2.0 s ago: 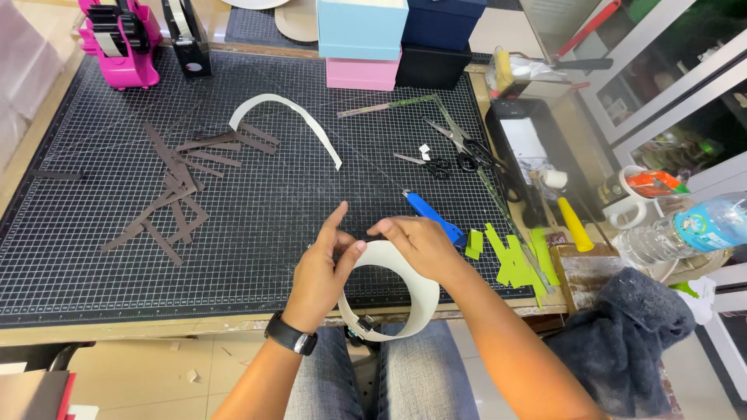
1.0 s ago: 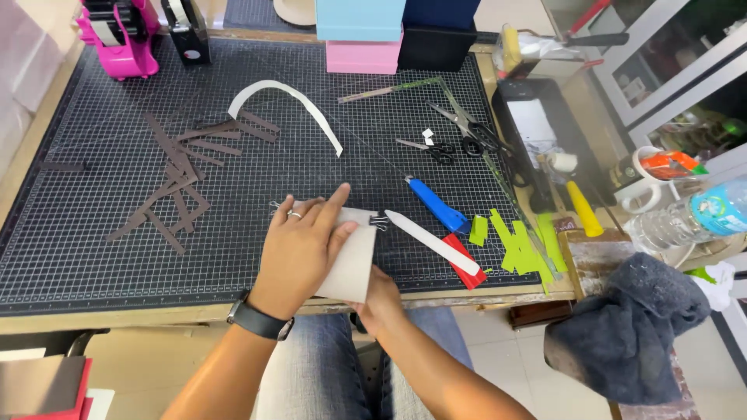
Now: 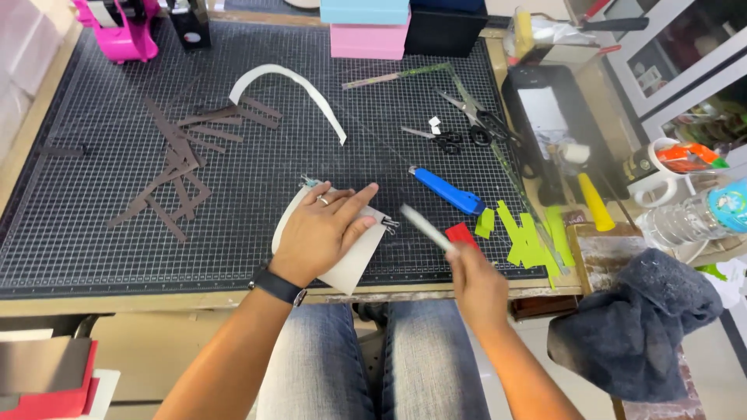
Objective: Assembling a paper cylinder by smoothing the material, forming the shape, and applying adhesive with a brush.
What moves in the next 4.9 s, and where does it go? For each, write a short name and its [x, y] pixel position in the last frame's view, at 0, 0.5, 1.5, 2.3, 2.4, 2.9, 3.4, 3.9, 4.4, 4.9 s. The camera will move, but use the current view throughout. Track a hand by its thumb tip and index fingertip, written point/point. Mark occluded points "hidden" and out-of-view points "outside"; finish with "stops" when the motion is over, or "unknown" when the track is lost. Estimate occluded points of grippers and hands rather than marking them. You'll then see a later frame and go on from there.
white paper cylinder with binder clips: [330, 239] [330, 240] [332, 239] [336, 238] [335, 235] [341, 229] [343, 226] [348, 224] [364, 198] [362, 199]
white bone folder: [437, 236] [392, 296] [391, 272] [377, 298] [381, 292] [402, 249] [385, 302] [410, 240] [411, 233] [395, 258]
left hand: [372, 219]/[374, 187] [378, 223]/[376, 190] [375, 227]/[378, 197] [378, 230]/[378, 198] [379, 228]/[379, 196] [398, 231]/[394, 195] [385, 250]/[391, 213] [390, 252]/[399, 207] [402, 212]/[413, 175] [396, 221]/[404, 185]
right hand: [449, 257]/[452, 257] [419, 320]/[400, 289] [420, 304]/[405, 270] [402, 324]/[391, 297] [406, 329]/[403, 328] [419, 274]/[410, 250] [404, 327]/[390, 299] [412, 256]/[404, 236] [422, 263]/[416, 246] [409, 290]/[395, 264]

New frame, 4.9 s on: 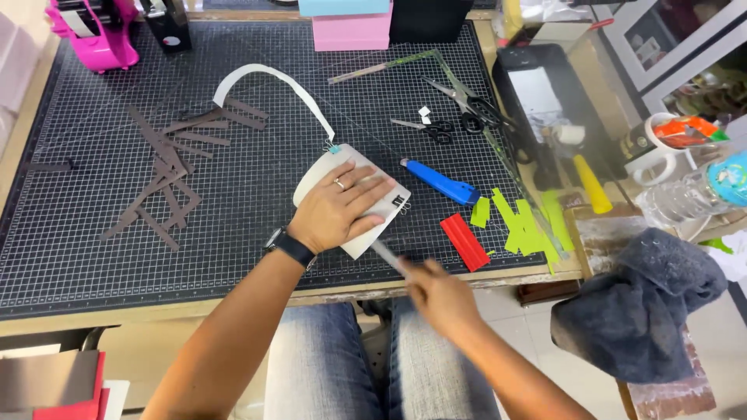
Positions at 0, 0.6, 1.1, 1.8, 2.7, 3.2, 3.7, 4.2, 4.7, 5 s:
white bone folder: [390, 258] [401, 245] [394, 255] [379, 267] [376, 279] [384, 260] [399, 249] [379, 274] [396, 258] [389, 257]
left hand: [388, 221]/[393, 183] [383, 222]/[392, 185] [382, 223]/[393, 188] [376, 229]/[385, 194] [377, 243]/[387, 200] [375, 240]/[385, 201] [375, 238]/[386, 201] [377, 240]/[388, 199] [384, 238]/[393, 195] [386, 236]/[394, 193]
right hand: [407, 288]/[392, 263] [414, 278]/[404, 252] [409, 289]/[396, 259] [399, 303]/[386, 272] [391, 310]/[374, 280] [415, 302]/[394, 261] [414, 279]/[407, 252] [391, 303]/[380, 280] [408, 298]/[401, 268] [404, 300]/[394, 268]

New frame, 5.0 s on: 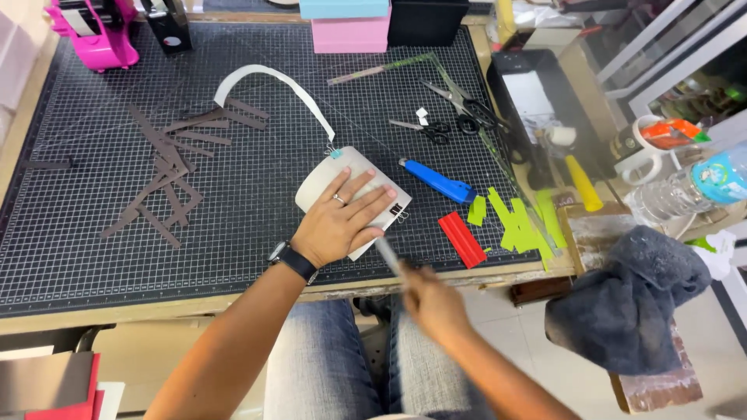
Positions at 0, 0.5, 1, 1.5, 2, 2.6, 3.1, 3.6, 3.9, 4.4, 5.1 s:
white paper cylinder with binder clips: [354, 202] [348, 201] [353, 203] [381, 189] [388, 191] [373, 218] [372, 221] [372, 223] [376, 235] [388, 254] [371, 305]
white bone folder: [389, 255] [466, 232] [420, 216] hidden hidden hidden hidden hidden hidden hidden [365, 239]
left hand: [388, 234]/[396, 192] [365, 236]/[376, 200] [308, 202]/[310, 162] [338, 254]/[348, 204] [347, 277]/[369, 219] [324, 212]/[318, 160] [349, 228]/[334, 171] [340, 238]/[334, 184] [323, 235]/[321, 199] [332, 244]/[335, 222] [344, 254]/[358, 222]
right hand: [404, 297]/[394, 266] [471, 259]/[470, 231] [427, 218]/[430, 198] [398, 275]/[418, 212] [396, 272]/[422, 213] [424, 248]/[413, 216] [435, 245]/[416, 218] [443, 240]/[420, 218] [438, 261]/[424, 222] [386, 338]/[454, 211] [378, 383]/[448, 253]

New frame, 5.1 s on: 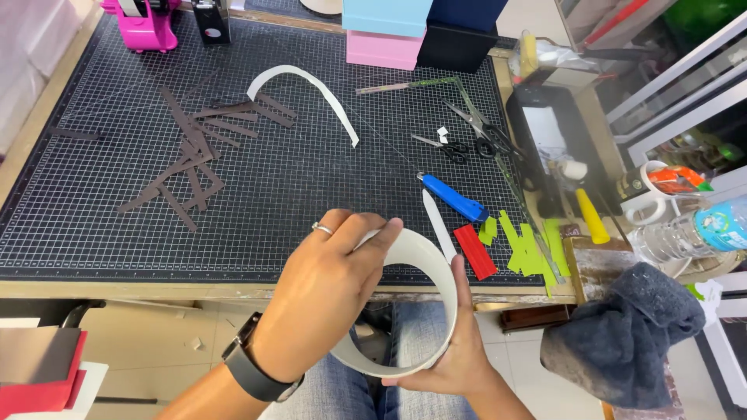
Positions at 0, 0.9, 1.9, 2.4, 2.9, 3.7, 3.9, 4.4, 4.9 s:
white paper cylinder with binder clips: [393, 302] [392, 279] [407, 274] [404, 272] [404, 272] [376, 304] [386, 302] [382, 301] [387, 305]
left hand: [378, 249]/[394, 220] [313, 224]/[334, 198] [349, 309]/[311, 271] [352, 310]/[342, 254] [335, 301]/[327, 255] [363, 245]/[381, 220] [372, 221]/[387, 214] [370, 242]/[380, 219] [380, 238]/[392, 220]
right hand: [388, 382]/[468, 262] [383, 341]/[470, 257] [426, 292]/[481, 291] [470, 311]/[486, 290] [405, 289]/[473, 289] [401, 384]/[444, 242] [389, 372]/[447, 247] [386, 372]/[449, 248] [388, 379]/[454, 257]

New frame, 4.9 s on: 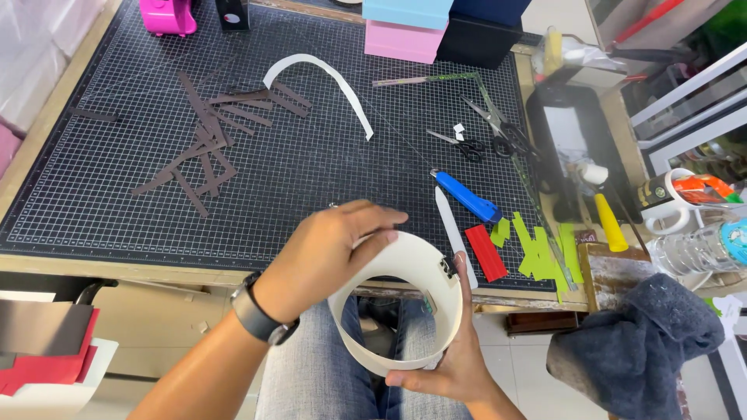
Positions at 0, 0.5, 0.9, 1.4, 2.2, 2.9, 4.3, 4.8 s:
white paper cylinder with binder clips: [396, 303] [397, 310] [396, 309] [395, 313] [382, 330] [391, 330] [395, 287] [402, 288]
left hand: [392, 235]/[405, 218] [379, 248]/[406, 237] [381, 248]/[407, 241] [383, 244]/[415, 214] [394, 255]/[396, 265] [391, 231]/[386, 262] [359, 237]/[359, 254] [349, 198]/[376, 202]
right hand: [393, 378]/[466, 258] [391, 385]/[468, 260] [390, 391]/[471, 268] [387, 401]/[470, 278] [388, 411]/[460, 283] [420, 391]/[436, 280] [435, 383]/[487, 244] [395, 369]/[486, 247]

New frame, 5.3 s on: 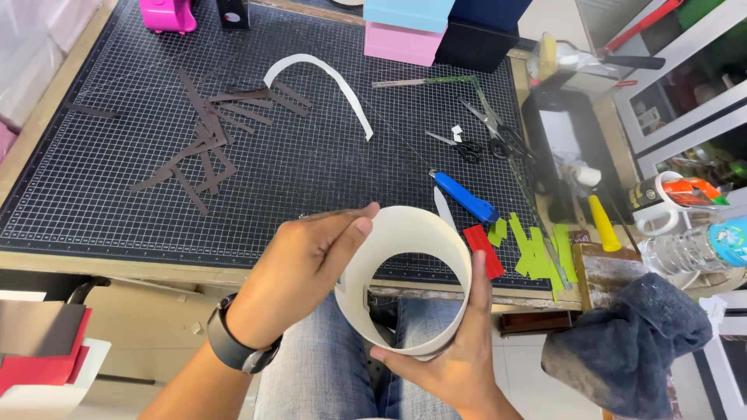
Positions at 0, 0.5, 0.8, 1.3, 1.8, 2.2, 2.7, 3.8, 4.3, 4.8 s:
white paper cylinder with binder clips: [404, 281] [410, 279] [413, 281] [413, 279] [397, 273] [373, 344] [380, 331] [376, 336] [364, 319] [370, 346]
left hand: [366, 227]/[382, 218] [352, 231]/[370, 225] [356, 240]/[373, 243] [367, 254]/[370, 228] [354, 236]/[360, 192] [406, 283]/[437, 234] [369, 256]/[383, 237] [340, 265]/[369, 265] [328, 256]/[346, 238] [358, 275]/[388, 259]
right hand: [378, 353]/[487, 260] [381, 343]/[492, 268] [380, 340]/[494, 270] [381, 330]/[494, 272] [400, 371]/[499, 274] [423, 408]/[461, 258] [398, 406]/[447, 267] [392, 412]/[454, 280] [383, 405]/[456, 278] [445, 282]/[381, 283]

